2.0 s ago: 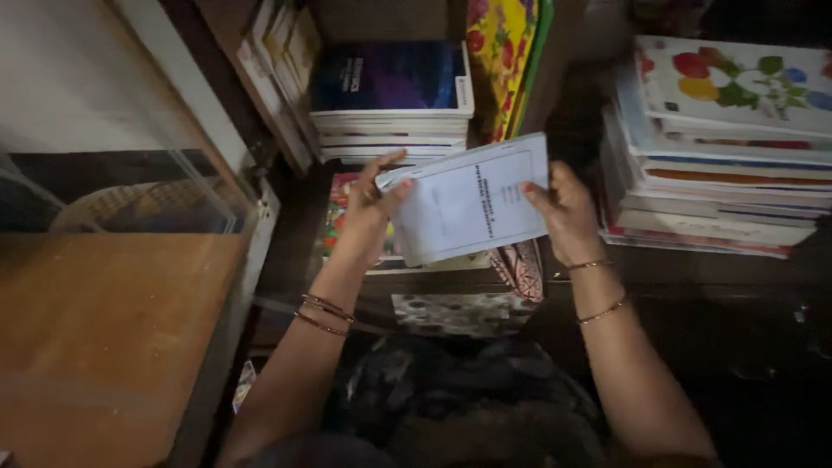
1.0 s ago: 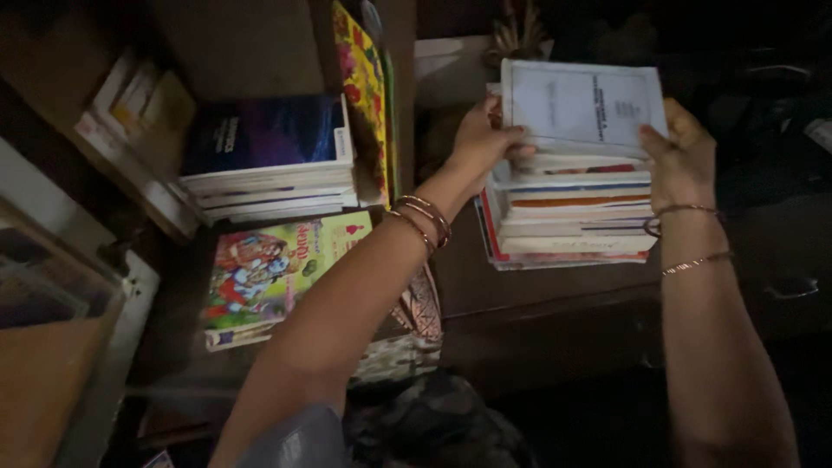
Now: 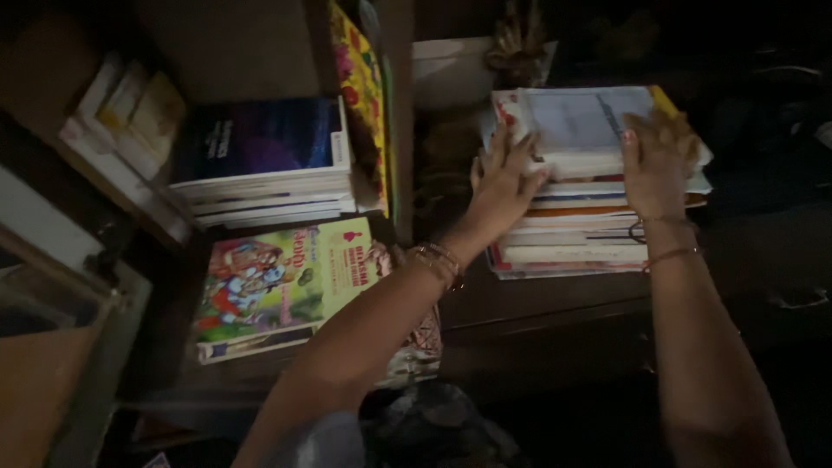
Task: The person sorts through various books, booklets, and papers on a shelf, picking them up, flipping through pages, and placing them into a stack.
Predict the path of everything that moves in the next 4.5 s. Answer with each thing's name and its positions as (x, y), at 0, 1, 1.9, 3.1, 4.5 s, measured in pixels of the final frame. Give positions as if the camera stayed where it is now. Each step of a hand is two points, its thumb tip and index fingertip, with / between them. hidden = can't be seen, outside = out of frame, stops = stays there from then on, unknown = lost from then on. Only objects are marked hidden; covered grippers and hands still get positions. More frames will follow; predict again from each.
pale blue-white booklet: (588, 121) (558, 118) stops
pink patterned cloth: (419, 325) (328, 252) (230, 274) (241, 301) (327, 239)
left hand: (544, 175)/(535, 133) (248, 294)/(235, 271) (231, 303)/(220, 279) (206, 302)/(219, 287) (244, 301)/(220, 279)
right hand: (629, 132)/(624, 117) (322, 266)/(321, 236) (226, 302)/(217, 268) (238, 350)/(235, 305) (314, 251)/(318, 218)

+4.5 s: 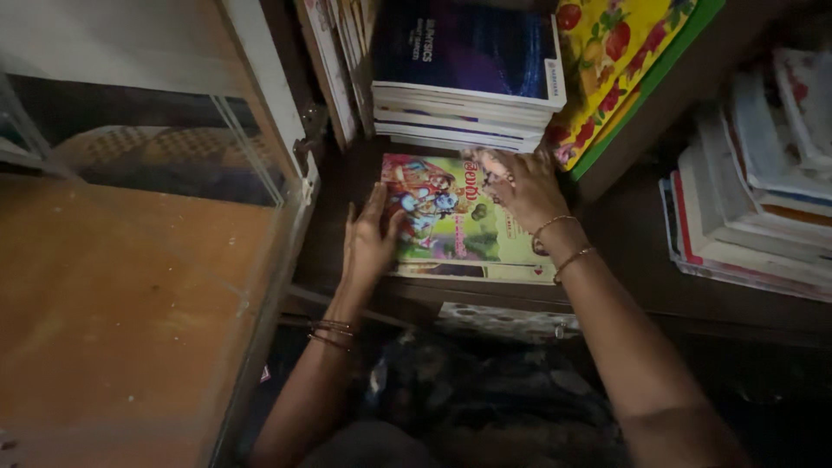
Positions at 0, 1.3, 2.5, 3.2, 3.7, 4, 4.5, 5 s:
pink patterned cloth: (501, 175) (403, 188) (388, 182) (390, 184) (465, 201) (411, 206) (443, 202) (400, 188)
left hand: (401, 216)/(381, 185) (464, 209)/(429, 169) (414, 192)/(403, 161) (437, 190)/(425, 157) (501, 225)/(501, 190) (459, 222)/(452, 184) (474, 224)/(471, 186) (438, 202)/(436, 166)
right hand: (487, 185)/(495, 150) (487, 216)/(497, 182) (488, 217)/(496, 185) (495, 214)/(502, 181) (516, 216)/(513, 183) stops

